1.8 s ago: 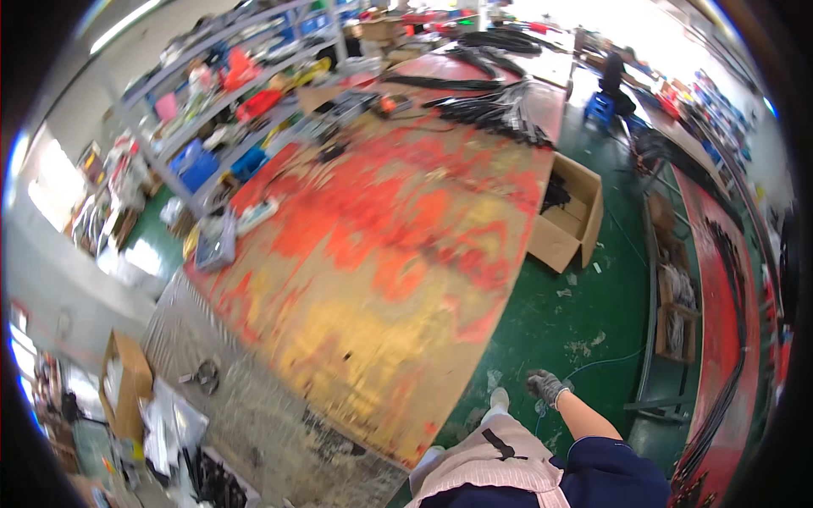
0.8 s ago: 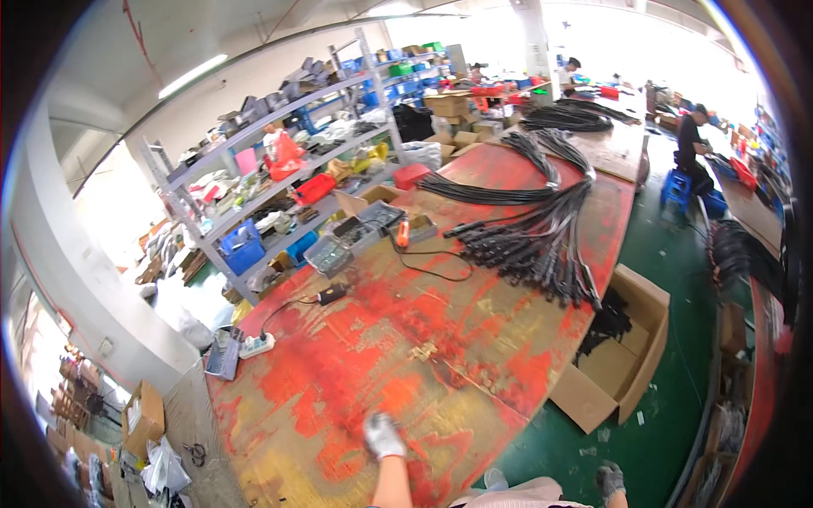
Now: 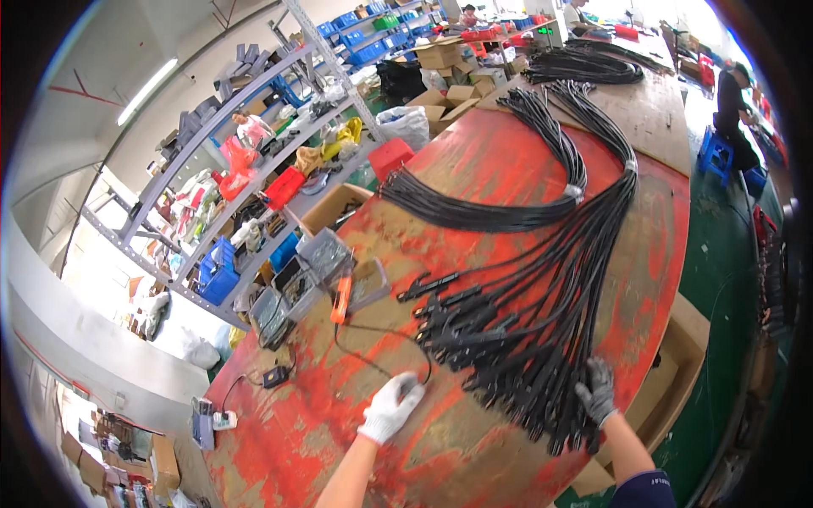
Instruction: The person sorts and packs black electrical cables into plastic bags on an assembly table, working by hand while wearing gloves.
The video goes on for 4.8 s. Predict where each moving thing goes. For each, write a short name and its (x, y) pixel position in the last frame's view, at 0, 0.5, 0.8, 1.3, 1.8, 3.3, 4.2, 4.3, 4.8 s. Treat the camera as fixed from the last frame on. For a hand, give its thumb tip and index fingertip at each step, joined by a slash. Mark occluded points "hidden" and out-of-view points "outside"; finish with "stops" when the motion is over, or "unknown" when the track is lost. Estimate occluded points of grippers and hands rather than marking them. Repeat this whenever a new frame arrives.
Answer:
bundle of black cables with clamps: (587, 241) (599, 227) (599, 248) (602, 280) (513, 408) outside outside outside outside
black scissors: (205, 500) (205, 500) (205, 500) (205, 500) (205, 500) (205, 500) (205, 500) (205, 500) (226, 495)
loose black clamp: (426, 286) (426, 286) (481, 278) (498, 314) (383, 434) outside outside stops
clear tape band: (630, 166) (630, 166) (635, 170) (626, 181) (602, 259) outside stops
left hand: (424, 392)/(417, 379) (512, 274)/(491, 269) (560, 298)/(531, 314) (576, 359)/(551, 359) (473, 468)/(455, 463) outside outside stops
right hand: (583, 391)/(597, 363) (582, 400)/(593, 374) (583, 397)/(593, 370) (602, 399)/(610, 380) (496, 498)/(504, 483) outside outside outside (239, 505)/(232, 490)

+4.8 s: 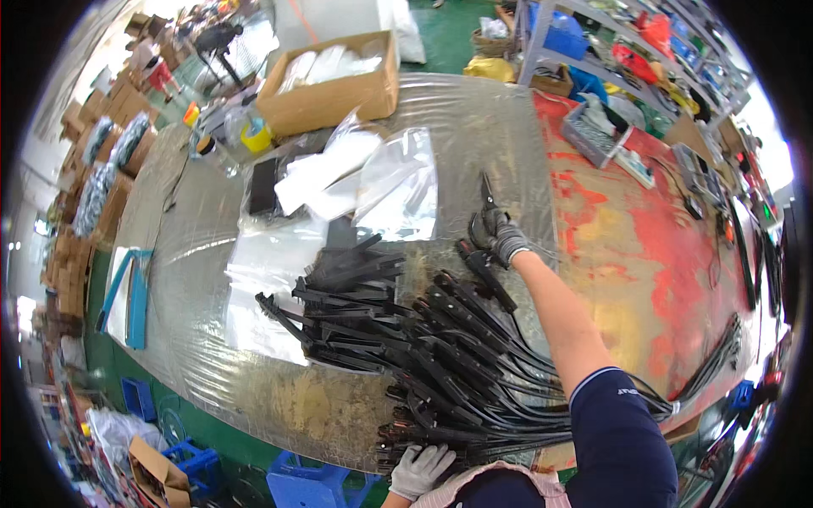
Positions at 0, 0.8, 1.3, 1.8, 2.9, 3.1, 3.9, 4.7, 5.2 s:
bundle of black cables with clamps: (540, 409) (499, 407) (499, 407) (499, 407) (644, 404) (641, 403) (634, 402) (642, 405) (655, 410)
black scissors: (488, 210) (559, 242) (569, 275) (584, 287) (643, 435) (640, 433) (651, 425) (680, 383) (692, 396)
left hand: (447, 469)/(454, 454) (446, 464)/(447, 444) (450, 462)/(451, 440) (459, 461)/(459, 440) (600, 400)/(616, 376) (600, 395)/(616, 374) (597, 393)/(609, 373) (596, 393)/(610, 374) (607, 391)/(618, 377)
right hand: (494, 238)/(506, 211) (517, 247)/(526, 217) (560, 282)/(561, 273) (597, 300)/(589, 282) (641, 434)/(632, 430) (637, 432)/(630, 428) (649, 427)/(641, 419) (665, 392)/(673, 389) (679, 399)/(682, 395)

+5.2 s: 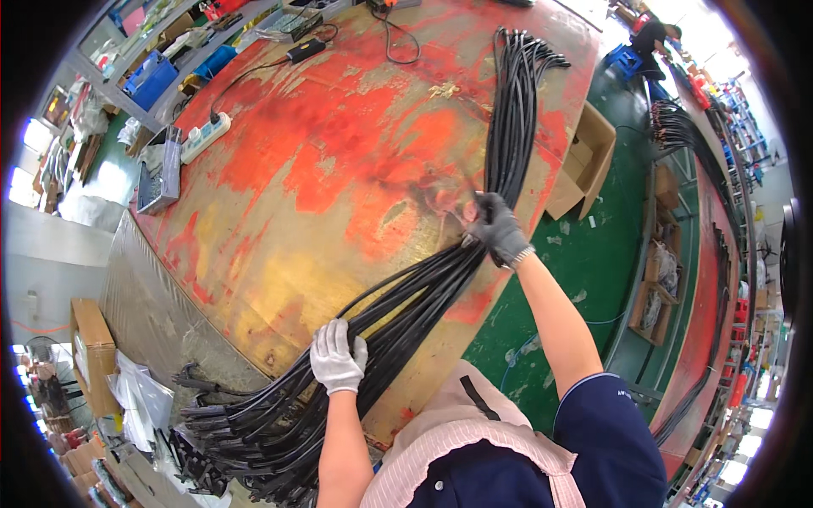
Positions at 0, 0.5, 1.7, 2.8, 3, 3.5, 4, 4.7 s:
bundle of black cables with clamps: (426, 290) (355, 367) (333, 382) (415, 198) (392, 182) (361, 212) (382, 221) (396, 214)
black scissors: (471, 203) (568, 326) (167, 328) stops
clear tape band: (467, 234) (563, 332) hidden hidden hidden hidden hidden hidden
left hand: (350, 342)/(337, 327) (330, 410)/(305, 405) (332, 432)/(314, 428) (399, 199)/(371, 177) (374, 216)/(324, 196) (349, 206)/(318, 204) (365, 213)/(337, 199) (410, 238)/(376, 220)
right hand: (465, 221)/(470, 206) (569, 312)/(561, 310) (351, 297)/(333, 271) (444, 136)/(427, 104) (441, 157)/(423, 107) (359, 171)/(344, 146) (376, 189)/(357, 158) (461, 251)/(436, 229)

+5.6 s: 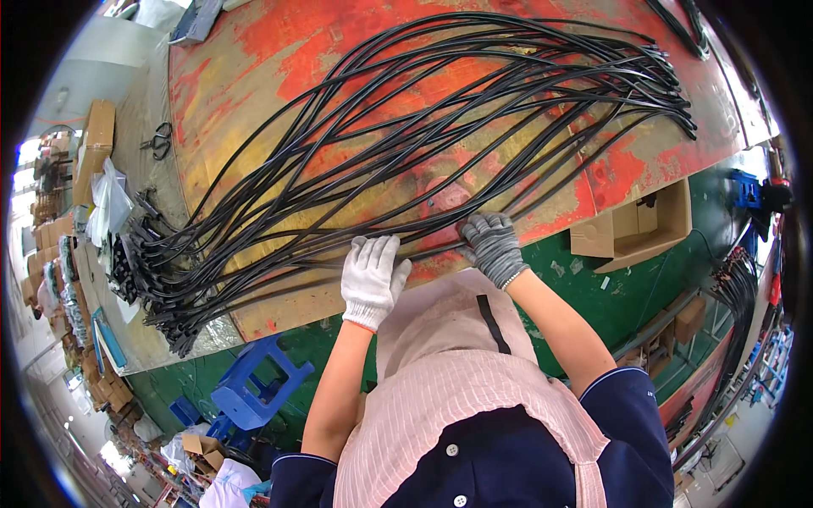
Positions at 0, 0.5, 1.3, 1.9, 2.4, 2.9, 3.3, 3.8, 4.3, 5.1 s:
bundle of black cables with clamps: (400, 159) (395, 158) (383, 162) (351, 172) (357, 178) (342, 186) (351, 194) (348, 197) (333, 191) (285, 215)
left hand: (404, 265)/(396, 240) (402, 265)/(387, 240) (408, 230)/(394, 212) (421, 244)/(410, 232) (357, 200)/(354, 188) (374, 219)/(361, 203) (344, 165)/(335, 143) (360, 188)/(358, 183) (320, 148)/(316, 145) (315, 364)/(298, 365)
right hand: (460, 250)/(464, 227) (465, 254)/(456, 217) (473, 236)/(461, 222) (396, 190)/(394, 181) (403, 237)/(411, 219) (389, 189)/(392, 174) (395, 203)/(391, 178) (355, 150)/(345, 128) (367, 183)/(377, 167) (343, 114)/(330, 88)

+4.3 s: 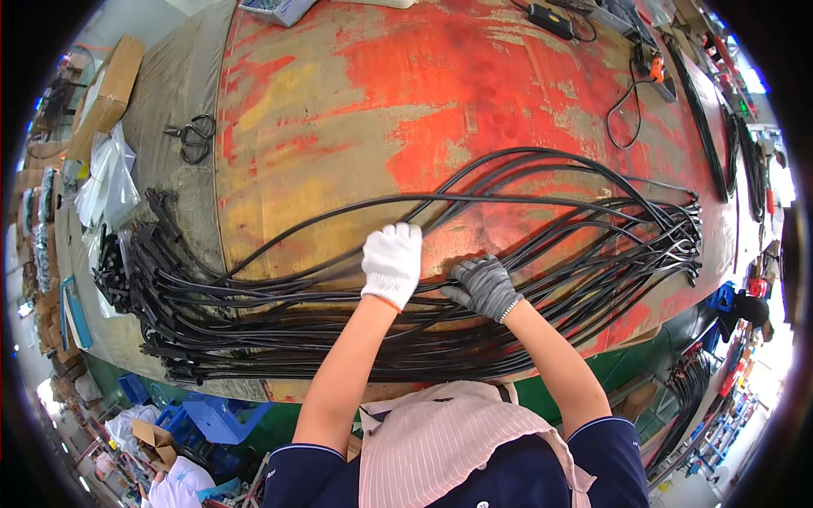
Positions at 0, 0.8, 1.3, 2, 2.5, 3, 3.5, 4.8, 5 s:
bundle of black cables with clamps: (426, 305) (316, 287) (254, 332) stops
left hand: (413, 244)/(408, 237) (342, 428)/(322, 425) (442, 457)/(444, 448) (297, 460)/(299, 456) (284, 452)/(283, 452) (135, 376)/(131, 372) (108, 317)/(102, 309) stops
right hand: (449, 296)/(459, 279) (431, 197)/(428, 163) (299, 427)/(288, 428) (262, 373)/(254, 367) (172, 360)/(154, 352) (164, 335)/(157, 318) (159, 344)/(153, 331) (156, 344)/(151, 330) (153, 350)/(147, 334)

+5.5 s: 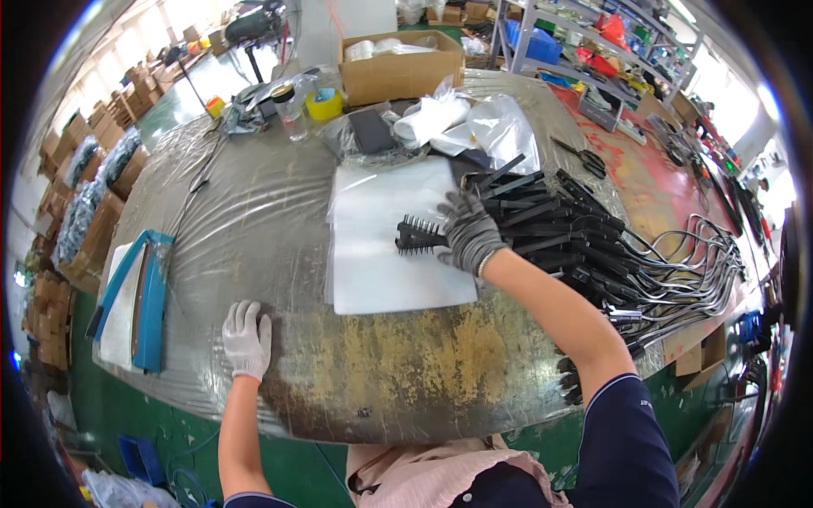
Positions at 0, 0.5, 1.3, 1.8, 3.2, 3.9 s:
black wire brush: (438, 237) (523, 174) hidden hidden hidden hidden
single black cable with clamp: hidden hidden (639, 286) (634, 307) (406, 206) (411, 416)
left hand: (263, 320)/(255, 308) (265, 325)/(257, 312) (253, 320)/(244, 307) (307, 355)/(298, 328) (338, 334)/(352, 362) (210, 318)/(250, 291)
right hand: (441, 246)/(442, 220) (524, 190)/(528, 170) (627, 292)/(629, 279) (622, 314)/(634, 300) (431, 214)/(402, 174) (507, 393)/(482, 388)

